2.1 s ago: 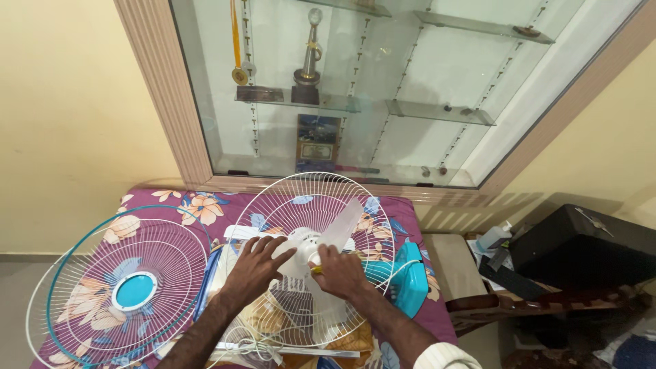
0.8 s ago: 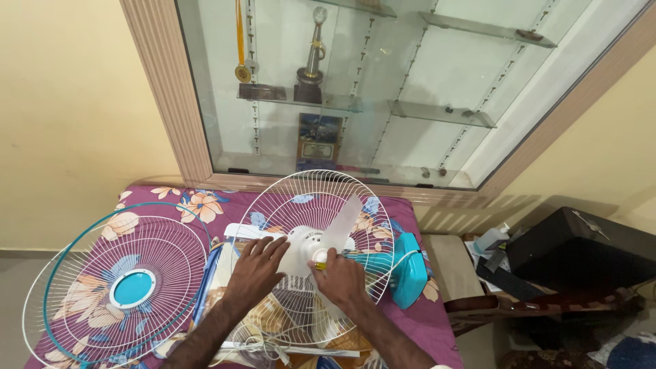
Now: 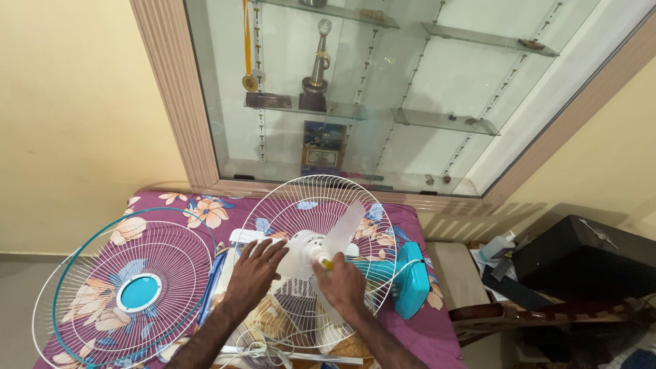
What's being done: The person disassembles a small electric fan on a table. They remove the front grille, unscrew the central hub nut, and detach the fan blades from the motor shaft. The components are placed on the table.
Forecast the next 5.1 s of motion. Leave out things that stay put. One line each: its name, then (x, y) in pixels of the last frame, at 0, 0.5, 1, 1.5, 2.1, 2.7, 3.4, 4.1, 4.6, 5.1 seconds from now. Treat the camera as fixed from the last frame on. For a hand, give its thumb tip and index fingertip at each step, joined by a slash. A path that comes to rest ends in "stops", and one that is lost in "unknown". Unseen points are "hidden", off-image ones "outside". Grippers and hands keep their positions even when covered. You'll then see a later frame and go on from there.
left hand: (277, 278)/(284, 249) (274, 273)/(282, 255) (271, 275)/(281, 258) (269, 270)/(277, 257) (269, 272)/(277, 256) (267, 272)/(275, 258) stops
right hand: (315, 264)/(332, 270) (322, 257)/(327, 276) (319, 259)/(327, 279) (313, 269)/(324, 256) (319, 276)/(320, 257) (322, 278)/(321, 256) (318, 277)/(324, 260) (320, 275)/(318, 257) (312, 276)/(326, 256) (312, 279)/(326, 260)

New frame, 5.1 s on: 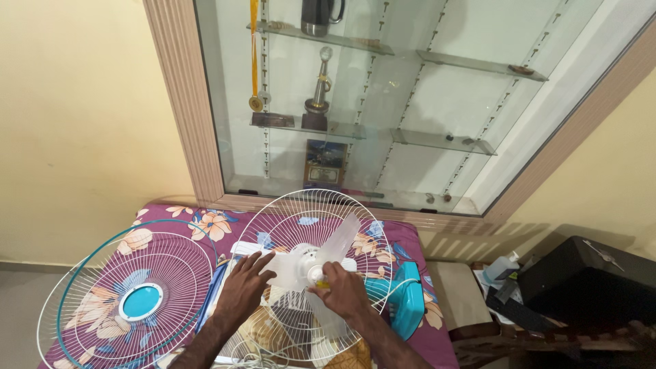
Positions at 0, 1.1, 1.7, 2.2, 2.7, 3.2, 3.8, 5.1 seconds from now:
white fan hub nut: (316, 274) (315, 273) (314, 275) (316, 276) (309, 270) (315, 308) (287, 301) (209, 334)
small yellow screwdriver: (322, 284) (321, 283) (320, 291) (319, 286) (349, 270) (332, 298) (312, 293) (228, 324)
left hand: (265, 285)/(274, 274) (260, 285)/(269, 278) (261, 287)/(269, 280) (257, 287)/(268, 280) (270, 293)/(274, 277) (269, 290)/(286, 275) (287, 316)/(290, 290) (197, 335)/(200, 319)
right hand: (311, 293)/(325, 275) (310, 290)/(330, 278) (323, 292)/(316, 270) (315, 293)/(326, 280) (326, 276)/(323, 281) (309, 317)/(311, 308) (292, 304)/(290, 296) (207, 341)/(221, 327)

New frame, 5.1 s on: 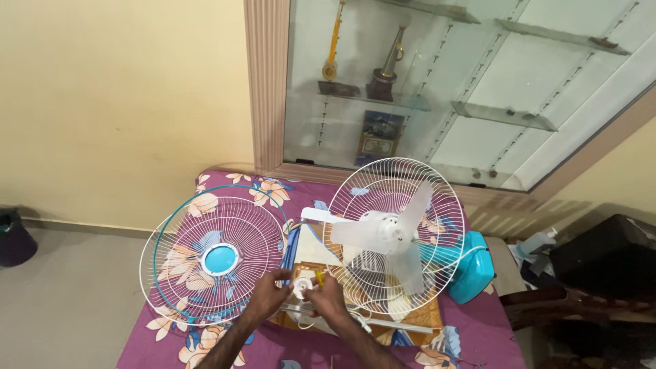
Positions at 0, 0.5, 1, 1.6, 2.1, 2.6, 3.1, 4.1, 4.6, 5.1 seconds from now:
white front grille with teal center: (219, 259) (219, 259) (224, 260) (225, 258) (223, 265) (230, 239) (321, 224) (373, 270) (381, 269) (384, 262)
teal grille rim ring: (219, 253) (219, 253) (218, 257) (218, 257) (212, 259) (221, 279) (221, 279) hidden hidden hidden
small yellow screwdriver: (320, 278) (329, 286) (321, 297) (310, 301) (326, 300) (318, 280) (404, 287) (461, 313) (481, 305) (467, 277)
left hand: (292, 286)/(290, 273) (264, 308)/(260, 286) (239, 320)/(236, 314) (231, 325)/(228, 304) (226, 322)/(234, 311) (229, 325)/(239, 301) (308, 328)/(315, 305) (317, 297)/(294, 291) (330, 296)/(324, 291) (332, 292)/(326, 284)
right hand: (304, 291)/(312, 281) (311, 295)/(323, 283) (310, 305)/(310, 298) (299, 307)/(300, 304) (314, 307)/(315, 302) (302, 274)/(305, 271) (387, 282)/(381, 274) (444, 304)/(437, 301) (471, 292)/(473, 301) (454, 271)/(452, 269)

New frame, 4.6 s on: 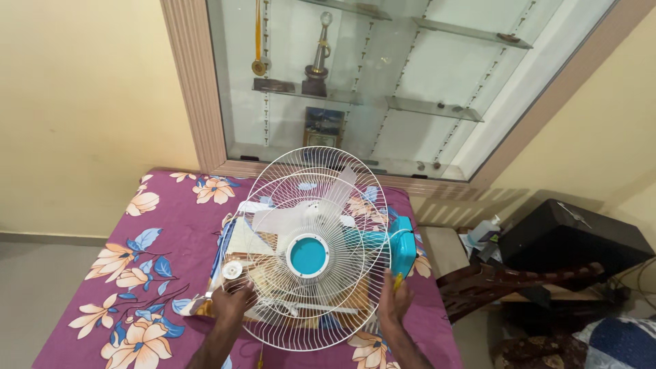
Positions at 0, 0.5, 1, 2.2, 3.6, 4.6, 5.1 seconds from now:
small yellow screwdriver: (397, 283) (372, 253) (353, 263) (351, 263) (336, 259) (335, 263) (335, 266)
left hand: (251, 283)/(247, 279) (254, 278)/(250, 271) (254, 277)/(250, 271) (253, 279)/(249, 273) (255, 282)/(251, 275) (256, 294)/(253, 288) (258, 295)/(254, 290)
right hand: (387, 271)/(392, 281) (359, 248)/(360, 248) (345, 261)/(344, 259) (343, 257)/(344, 258) (329, 261)/(340, 267) (342, 274)/(340, 269) (334, 267)/(338, 276)

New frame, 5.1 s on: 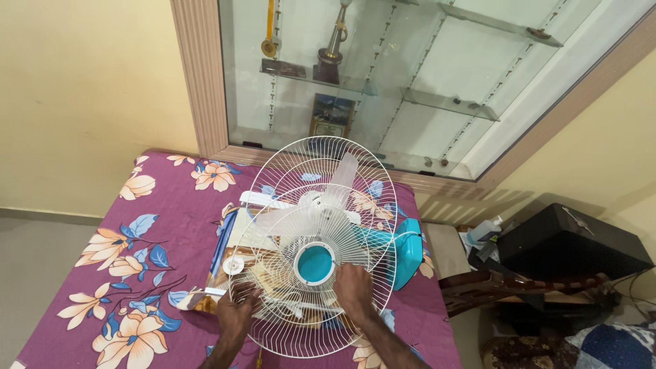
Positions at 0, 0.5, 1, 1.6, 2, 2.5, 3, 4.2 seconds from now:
white front grille with teal center: (315, 263) (315, 263) (309, 288) stops
small yellow screwdriver: (338, 266) (341, 269) (335, 289) (336, 291) (336, 292) (335, 290) (338, 294) (344, 301)
left hand: (257, 293)/(253, 287) (259, 293)/(255, 288) (252, 318)/(246, 314) (251, 316)/(247, 311) (252, 318)/(249, 313) (252, 318)/(250, 313) (251, 317)/(247, 311) (251, 315)/(244, 311)
right hand: (337, 268)/(341, 277) (340, 269)/(341, 278) (333, 295)/(338, 298) (336, 290)/(339, 301) (336, 291)/(336, 304) (346, 304)/(344, 301) (341, 299)/(334, 304) (345, 296)/(341, 292)

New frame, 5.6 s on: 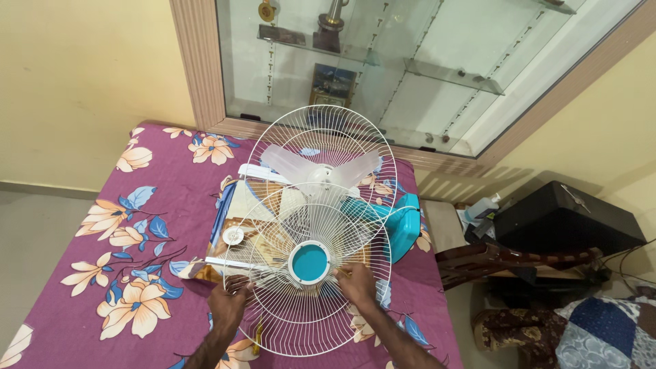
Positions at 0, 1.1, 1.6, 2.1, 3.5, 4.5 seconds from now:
white front grille with teal center: (309, 262) (308, 261) (307, 262) (309, 261) (314, 222) (314, 220)
small yellow screwdriver: (341, 272) (337, 268) (332, 265) (335, 262) (338, 227) (345, 228)
left hand: (251, 287)/(246, 281) (249, 285)/(245, 279) (248, 283)/(244, 278) (249, 284)/(244, 277) (255, 238)/(250, 232) (256, 235)/(252, 229)
right hand: (334, 271)/(339, 276) (336, 267)/(336, 278) (346, 280)/(341, 270) (338, 271)/(338, 272) (337, 230)/(341, 230) (337, 233)/(347, 219)

